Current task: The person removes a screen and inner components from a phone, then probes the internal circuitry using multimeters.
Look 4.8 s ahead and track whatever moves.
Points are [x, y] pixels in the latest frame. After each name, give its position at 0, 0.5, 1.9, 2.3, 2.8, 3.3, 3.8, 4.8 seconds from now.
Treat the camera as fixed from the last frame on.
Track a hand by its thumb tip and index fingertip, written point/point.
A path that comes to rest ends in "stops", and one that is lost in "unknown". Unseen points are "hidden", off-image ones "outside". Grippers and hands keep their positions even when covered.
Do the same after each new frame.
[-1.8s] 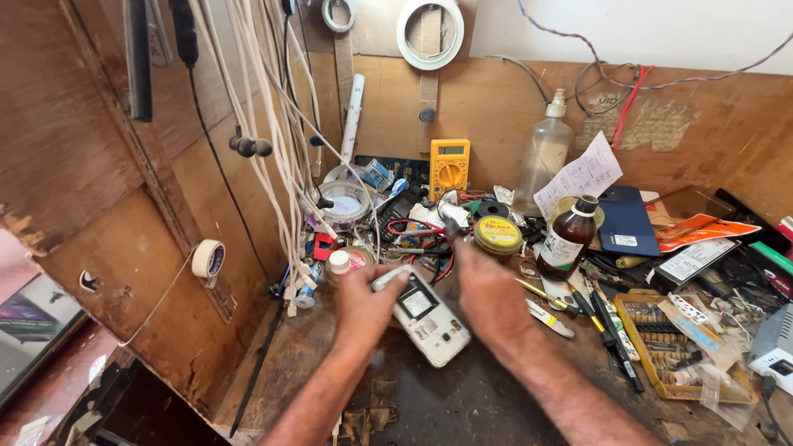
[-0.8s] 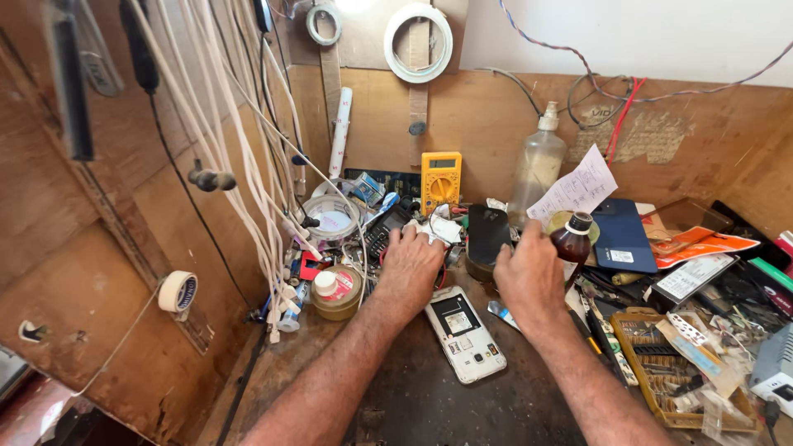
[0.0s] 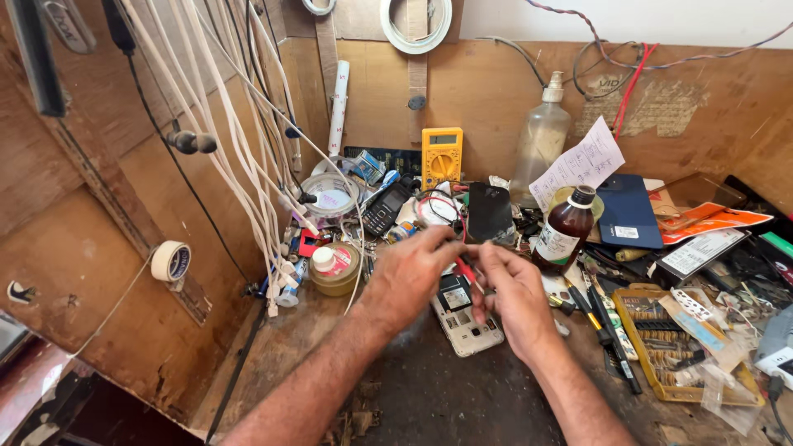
red multimeter probe: [467, 270] [466, 249] [469, 277] [396, 261] [391, 277] [407, 262] [416, 293] [497, 260]
black multimeter probe: [449, 251] [460, 239] [441, 253] [358, 235] [361, 233] [381, 243] [402, 253] [410, 267]
left hand: [442, 262]/[461, 248] [455, 260]/[462, 247] [456, 257]/[456, 273] [366, 234]/[384, 235] [371, 238]/[386, 242] [410, 265]/[409, 275] [406, 258]/[414, 269] [415, 274]/[416, 289]
right hand: [487, 247]/[467, 255] [473, 272]/[468, 258] [471, 263]/[461, 269] [437, 314]/[471, 274] [489, 326]/[467, 291] [497, 330]/[498, 294] [476, 310]/[483, 289] [497, 275]/[494, 274]

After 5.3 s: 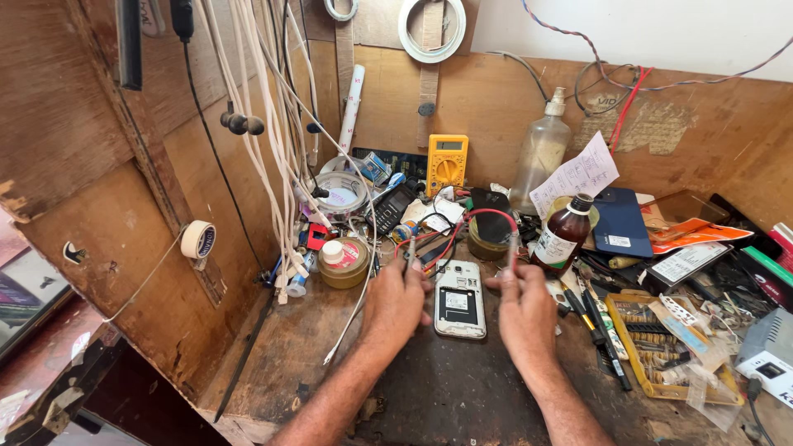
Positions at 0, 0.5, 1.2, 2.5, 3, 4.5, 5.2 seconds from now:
red multimeter probe: [512, 258] [501, 254] [493, 268] [502, 275] [498, 275] stops
left hand: [418, 260]/[420, 275] [412, 252]/[415, 265] [424, 263]/[417, 257] [430, 268]/[425, 259] [433, 270]/[423, 262] stops
right hand: [508, 274]/[508, 274] [499, 269]/[504, 270] [485, 268]/[487, 263] [480, 279]/[478, 272] [473, 282]/[474, 278] stops

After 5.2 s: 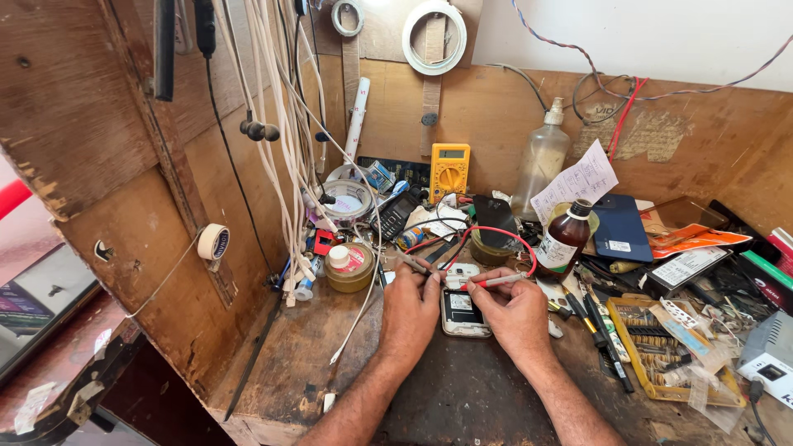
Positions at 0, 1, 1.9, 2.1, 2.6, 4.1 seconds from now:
black multimeter probe: [416, 265] [417, 266] [419, 265] [418, 265] [418, 266] [441, 252]
left hand: [435, 275]/[426, 270] [434, 276]/[425, 269] [436, 277]/[425, 268] [436, 276]/[425, 268] [436, 277]/[426, 268] [458, 277]/[444, 261]

